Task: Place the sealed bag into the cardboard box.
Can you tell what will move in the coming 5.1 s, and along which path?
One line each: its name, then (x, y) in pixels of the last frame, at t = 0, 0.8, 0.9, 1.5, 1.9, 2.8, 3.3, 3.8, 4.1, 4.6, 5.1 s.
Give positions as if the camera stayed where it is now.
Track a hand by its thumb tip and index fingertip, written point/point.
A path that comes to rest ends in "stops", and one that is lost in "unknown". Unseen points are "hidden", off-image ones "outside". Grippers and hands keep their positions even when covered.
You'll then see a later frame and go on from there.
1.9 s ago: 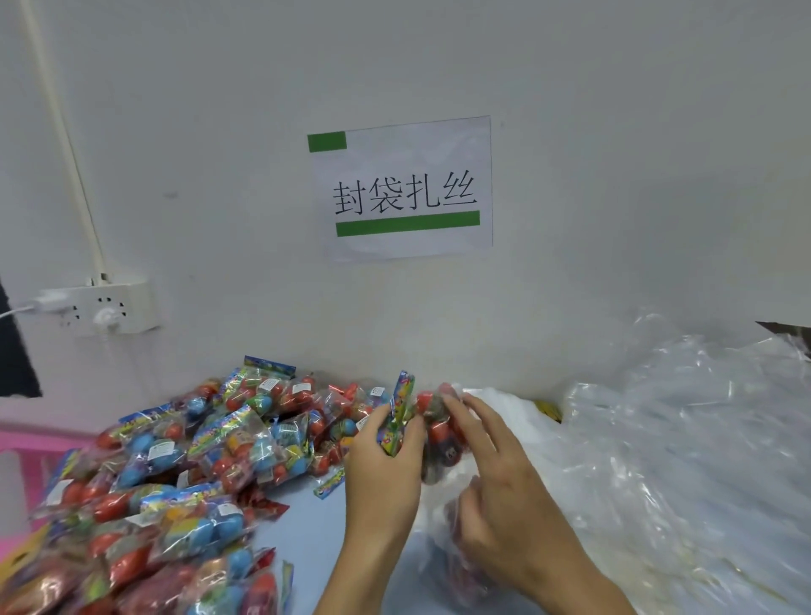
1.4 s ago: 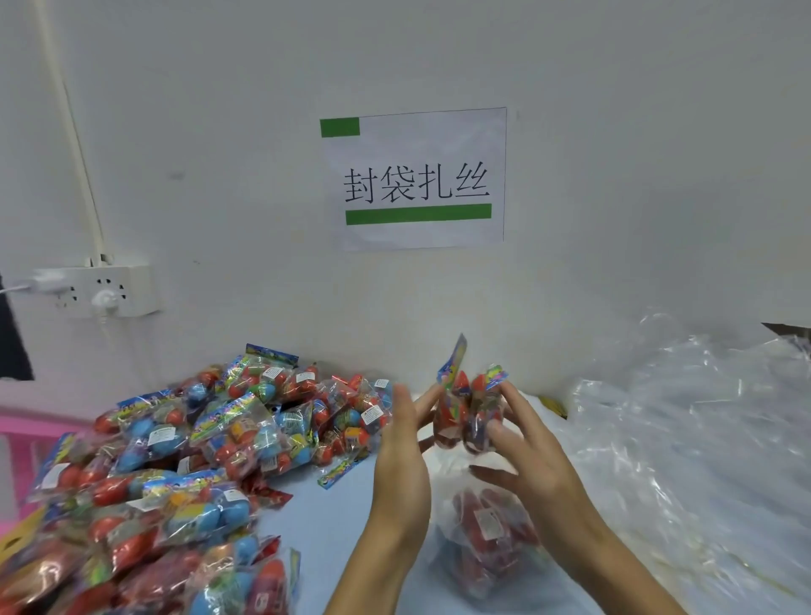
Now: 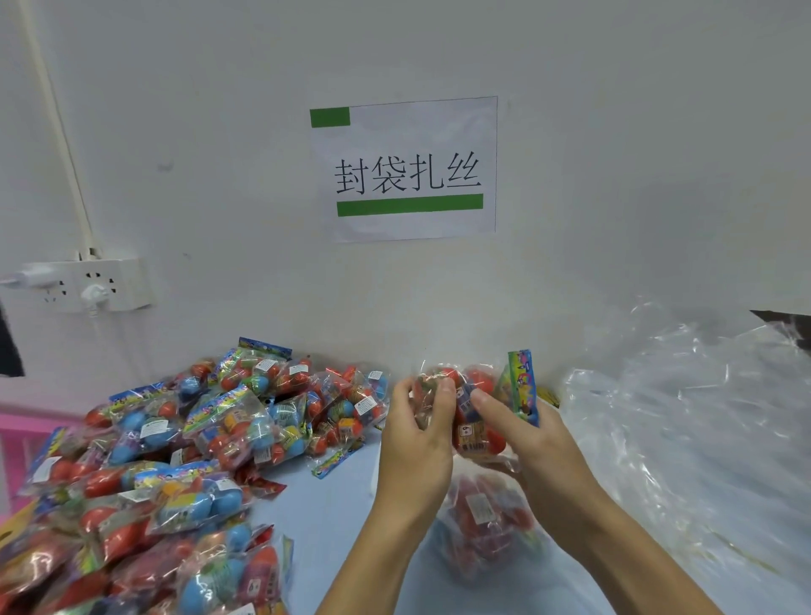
bunch of red toy egg packets: (471, 410) (457, 420) (461, 423) (467, 410) (481, 417) (605, 385) (535, 442) (541, 426) (520, 440) (511, 443) (534, 422)
clear plastic bag of toy packets: (484, 522) (484, 522) (484, 522) (484, 522) (484, 522) (409, 496) (376, 496) (382, 496) (369, 491) (364, 489) (388, 472)
left hand: (446, 377)/(449, 379) (416, 364)/(420, 370) (420, 373)/(425, 370) (417, 369)/(441, 390) (421, 367)/(470, 393) (351, 401)/(343, 377) (500, 425)/(488, 416) (521, 423)/(526, 418) (508, 411)/(498, 388) (471, 401)/(473, 371) (459, 431)/(459, 409)
right hand: (470, 393)/(453, 388) (447, 398)/(440, 394) (456, 398)/(447, 395) (442, 398)/(448, 386) (476, 379)/(483, 415) (607, 347)/(609, 370) (505, 424)/(526, 434) (507, 427)/(523, 445) (499, 395)/(500, 424) (507, 400)/(503, 424) (539, 385)/(531, 406)

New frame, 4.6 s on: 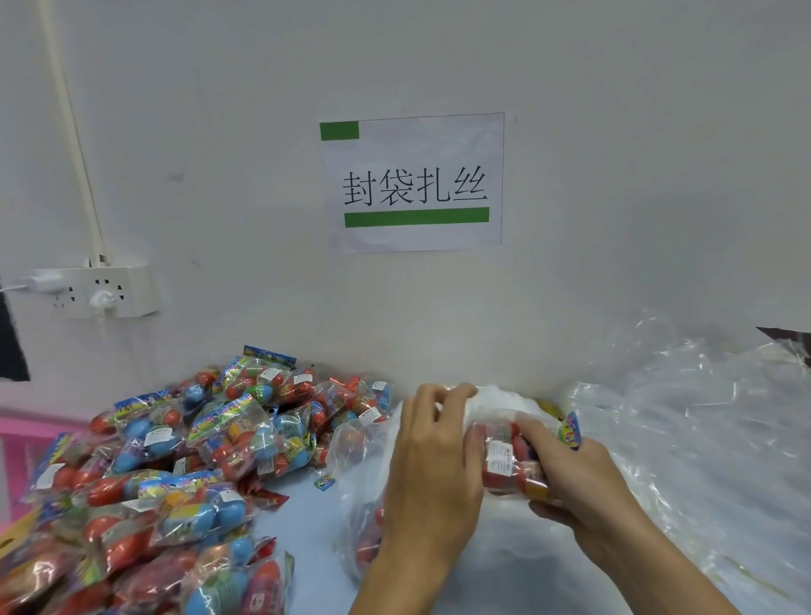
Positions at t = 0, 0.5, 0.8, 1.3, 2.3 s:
bunch of red toy egg packets: (517, 459) (540, 437) (554, 422) (532, 441) (540, 450)
clear plastic bag of toy packets: (370, 505) (394, 486) (404, 485) (405, 498) (375, 499)
left hand: (478, 416)/(480, 386) (465, 445)/(465, 423) (445, 408)/(452, 396) (438, 429)/(473, 442) (522, 475)/(516, 481)
right hand: (513, 414)/(509, 439) (545, 400)/(537, 421) (561, 381)/(545, 398) (531, 390)/(513, 413) (527, 411)/(537, 441)

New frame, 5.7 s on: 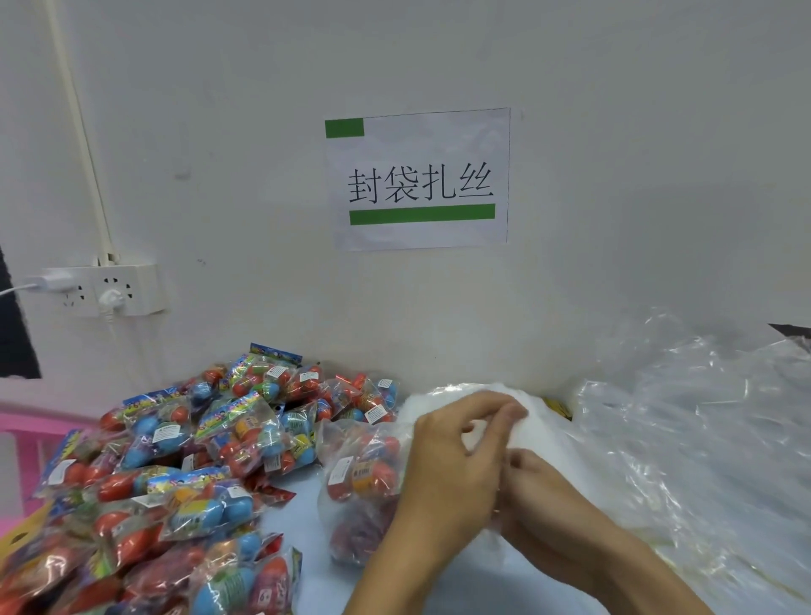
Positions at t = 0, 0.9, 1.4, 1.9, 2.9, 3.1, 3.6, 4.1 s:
clear plastic bag of toy packets: (374, 495) (460, 494) (485, 487) (500, 493) (486, 488) (477, 468) (494, 507) (477, 486)
left hand: (509, 404)/(526, 418) (343, 339)/(370, 344) (350, 347)/(382, 358) (407, 370)/(415, 370) (447, 408)/(449, 418) (446, 398)/(441, 410) (484, 516)/(433, 424) (470, 459)/(444, 415)
right hand: (466, 474)/(442, 480) (507, 420)/(499, 414) (537, 397)/(520, 392) (548, 401)/(558, 417) (509, 431)/(516, 443) (510, 422)/(521, 437) (529, 419)/(524, 423) (480, 492)/(489, 409)

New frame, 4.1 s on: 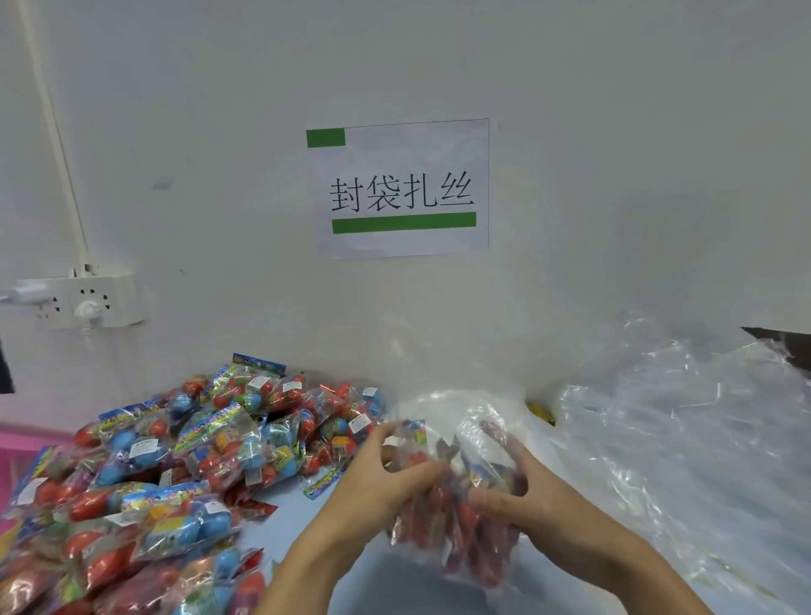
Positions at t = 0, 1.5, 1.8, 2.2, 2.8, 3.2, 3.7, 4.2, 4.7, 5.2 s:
clear plastic bag of toy packets: (456, 495) (462, 503) (464, 508) (455, 509) (446, 490) (451, 495) (446, 508) (465, 511) (468, 516) (460, 516)
left hand: (448, 468)/(425, 423) (445, 431)/(438, 429) (443, 447)/(440, 436) (446, 433)/(435, 426) (397, 412)/(396, 420) (412, 412)/(409, 416) (388, 408)/(394, 416) (445, 446)/(443, 450) (435, 440)/(454, 445) (444, 412)/(443, 436)
right hand: (458, 501)/(469, 416) (478, 443)/(500, 357) (474, 444)/(480, 445) (465, 464)/(467, 477) (371, 613)/(358, 606) (363, 609)/outside (494, 416)/(479, 414) (531, 420)/(543, 409) (559, 385)/(562, 384) (466, 571)/(447, 449)

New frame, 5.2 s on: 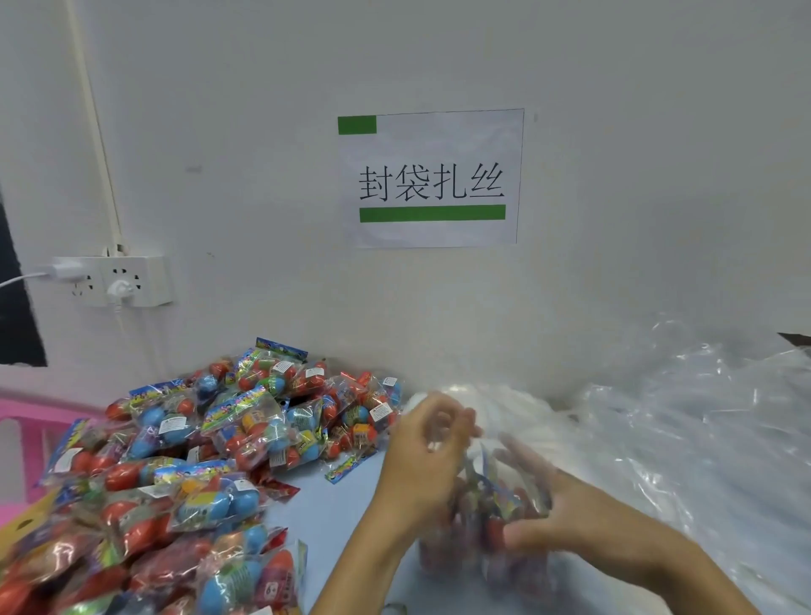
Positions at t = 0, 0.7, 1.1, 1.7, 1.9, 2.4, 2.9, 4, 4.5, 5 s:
clear plastic bag of toy packets: (489, 507) (524, 500) (512, 485) (500, 488) (499, 501) (545, 472) (499, 466) (509, 464) (500, 442) (490, 499)
left hand: (475, 404)/(473, 428) (543, 450)/(536, 441) (517, 430)/(477, 403) (484, 421)/(474, 424) (496, 423)/(492, 439) (518, 510)/(554, 425) (474, 409)/(499, 429) (446, 421)/(468, 429) (502, 436)/(487, 398) (439, 432)/(471, 472)
right hand: (497, 562)/(474, 441) (488, 477)/(469, 491) (513, 425)/(508, 434) (513, 423)/(492, 439) (515, 428)/(485, 437) (573, 447)/(545, 433) (530, 429)/(517, 448) (544, 421)/(541, 438) (539, 429)/(539, 434) (502, 445)/(513, 478)

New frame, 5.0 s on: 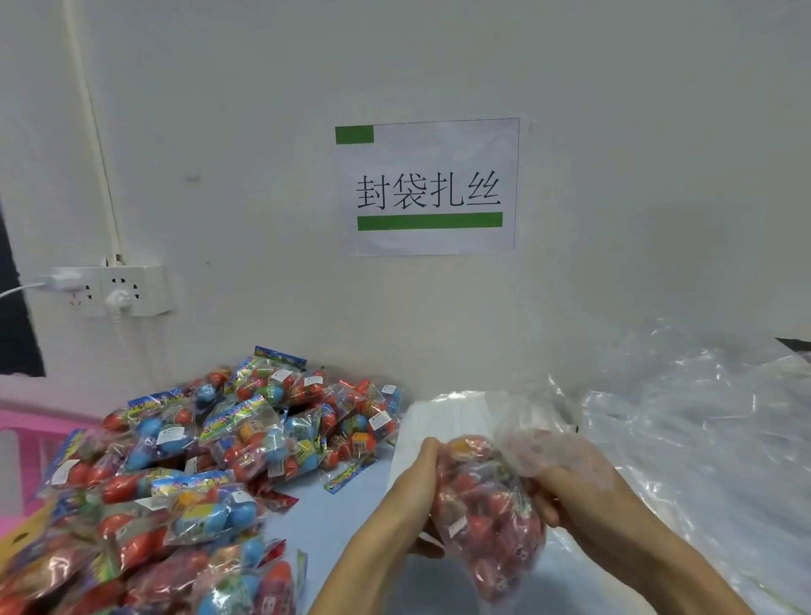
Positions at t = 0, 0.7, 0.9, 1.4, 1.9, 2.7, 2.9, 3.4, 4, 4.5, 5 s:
clear plastic bag of toy packets: (489, 510) (481, 528) (468, 534) (475, 526) (464, 526) (418, 480) (419, 484) (483, 532) (482, 528) (488, 528) (488, 536)
gold twist tie: hidden hidden hidden hidden hidden (404, 589) (446, 503) (460, 490) (477, 475) stops
left hand: (438, 441)/(471, 481) (460, 434)/(485, 440) (447, 415)/(466, 436) (475, 472)/(495, 463) (467, 450)/(486, 456) (406, 409)/(415, 420) (412, 413)/(414, 455) (478, 459)/(498, 468) (472, 458)/(486, 465) (480, 459)/(498, 461) (480, 451)/(499, 464)
right hand: (500, 455)/(511, 488) (461, 467)/(462, 496) (446, 483)/(457, 513) (470, 459)/(451, 471) (453, 465)/(459, 471) (395, 572)/(402, 584) (452, 501)/(456, 517) (514, 491)/(523, 517) (468, 477)/(482, 503) (464, 464)/(494, 502) (466, 483)/(472, 491)

